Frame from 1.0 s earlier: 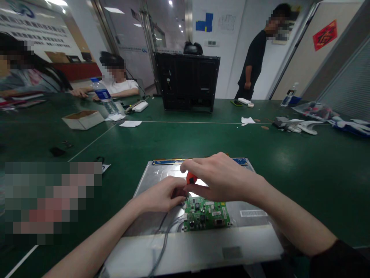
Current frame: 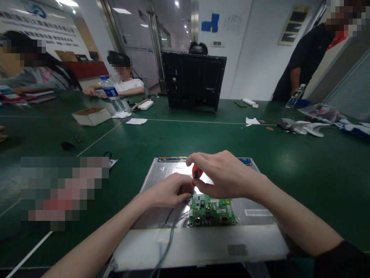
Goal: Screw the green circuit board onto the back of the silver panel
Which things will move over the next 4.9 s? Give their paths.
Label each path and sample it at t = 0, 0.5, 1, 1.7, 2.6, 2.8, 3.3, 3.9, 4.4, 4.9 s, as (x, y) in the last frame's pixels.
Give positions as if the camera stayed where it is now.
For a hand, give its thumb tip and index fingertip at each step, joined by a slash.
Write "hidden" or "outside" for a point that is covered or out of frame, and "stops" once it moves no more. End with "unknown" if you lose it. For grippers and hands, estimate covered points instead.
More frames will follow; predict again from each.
right hand: (195, 181)/(189, 169) (195, 179)/(189, 166) (198, 176)/(192, 167) (201, 172)/(196, 166) (200, 172)/(193, 162) (201, 177)/(190, 163) (198, 179)/(191, 169) stops

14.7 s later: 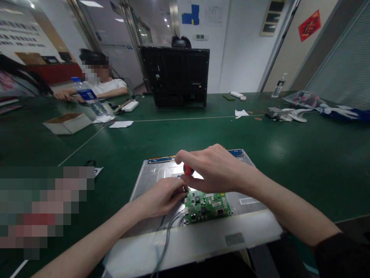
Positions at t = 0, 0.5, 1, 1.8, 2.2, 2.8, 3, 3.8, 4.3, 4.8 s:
red and black screwdriver: (188, 170) (196, 160) (197, 162) (202, 166) (201, 170) (198, 172) (199, 174) (199, 186) (196, 196) (194, 199)
left hand: (183, 194)/(181, 198) (172, 178)/(174, 179) (176, 179)/(177, 182) (174, 211)/(178, 215) (182, 225)/(188, 229) (184, 224)/(192, 228) (184, 224)/(192, 227) stops
right hand: (188, 173)/(180, 164) (193, 165)/(188, 155) (195, 165)/(188, 156) (199, 173)/(192, 164) (197, 178)/(190, 169) (196, 180)/(188, 171) (195, 182)/(188, 173) (197, 197)/(189, 188) (195, 208)/(184, 199) (194, 209)/(186, 201)

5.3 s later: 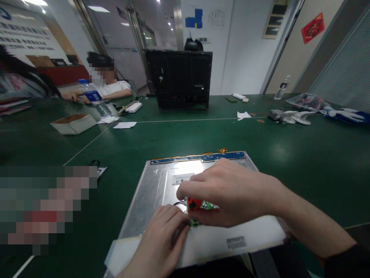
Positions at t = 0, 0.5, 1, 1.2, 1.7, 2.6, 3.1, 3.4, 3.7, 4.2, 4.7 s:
red and black screwdriver: (194, 205) (192, 209) (194, 213) (194, 212) (194, 211) (194, 212) (195, 215) (193, 210) (194, 212) (193, 210) (193, 209)
right hand: (193, 213)/(190, 206) (191, 215)/(189, 207) (197, 217)/(192, 213) (196, 215)/(190, 211) (200, 219)/(194, 212) (195, 215)/(193, 209) (201, 219)/(194, 213) (190, 218)/(190, 208) (200, 218)/(194, 212) (193, 217)/(192, 207) (193, 216)/(192, 207)

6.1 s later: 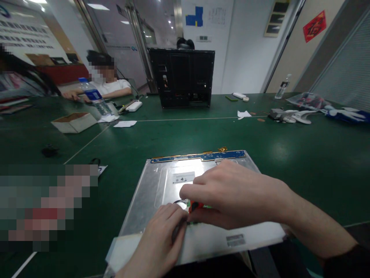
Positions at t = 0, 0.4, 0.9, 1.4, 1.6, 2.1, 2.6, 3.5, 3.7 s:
right hand: (194, 217)/(193, 206) (202, 213)/(196, 207) (203, 216)/(198, 207) (197, 214)/(195, 204) (204, 214)/(200, 207) (198, 215)/(195, 204) (193, 216)/(193, 203) (202, 211)/(197, 204) (197, 207)/(194, 200)

